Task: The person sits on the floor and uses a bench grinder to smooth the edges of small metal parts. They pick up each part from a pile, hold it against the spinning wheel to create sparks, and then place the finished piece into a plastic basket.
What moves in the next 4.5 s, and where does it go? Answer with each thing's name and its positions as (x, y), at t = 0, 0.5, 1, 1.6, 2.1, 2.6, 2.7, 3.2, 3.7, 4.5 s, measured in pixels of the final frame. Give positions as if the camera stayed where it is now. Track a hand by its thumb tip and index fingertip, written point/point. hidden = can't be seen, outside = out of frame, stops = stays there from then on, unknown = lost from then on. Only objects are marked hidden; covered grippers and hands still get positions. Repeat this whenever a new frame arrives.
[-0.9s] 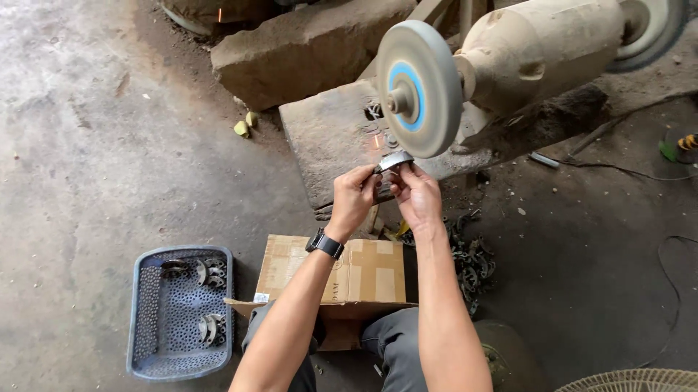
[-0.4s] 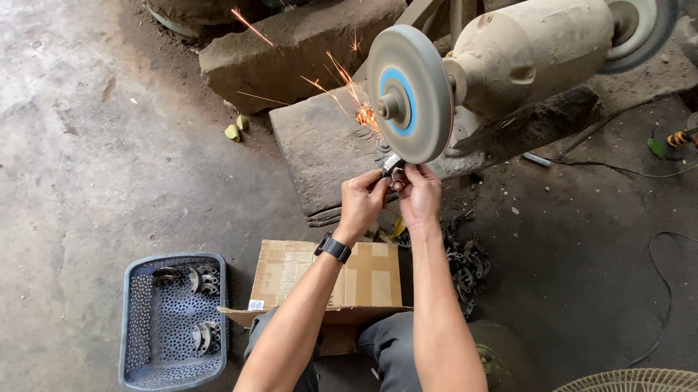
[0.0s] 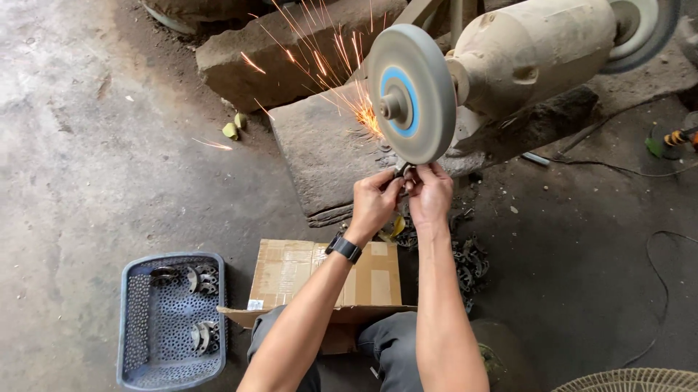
curved shiny metal part: (402, 169) (402, 169) (380, 162) (377, 154) (385, 159) (372, 159) (378, 159) (371, 153) (370, 152) (372, 158)
left hand: (401, 177)/(402, 168) (400, 173)/(398, 173) (360, 174)/(360, 166) (365, 169)/(363, 162) (377, 168)/(378, 160) (352, 174)/(356, 164) (362, 175)/(364, 168) (358, 170)/(359, 163) (357, 168)/(357, 163) (359, 174)/(360, 167)
right hand: (421, 159)/(418, 153) (425, 158)/(421, 153) (390, 167)/(384, 161) (389, 158)/(383, 154) (402, 161)/(397, 155) (382, 162)/(376, 157) (388, 161)/(383, 156) (382, 156)/(376, 153) (381, 155)/(375, 151) (386, 161)/(379, 157)

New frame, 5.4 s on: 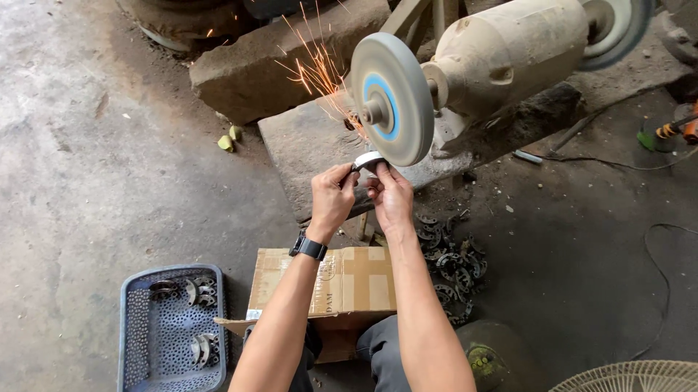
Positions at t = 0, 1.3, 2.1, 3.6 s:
left hand: (355, 174)/(355, 166) (355, 174)/(354, 167) (352, 180)/(353, 172) (366, 180)/(372, 184)

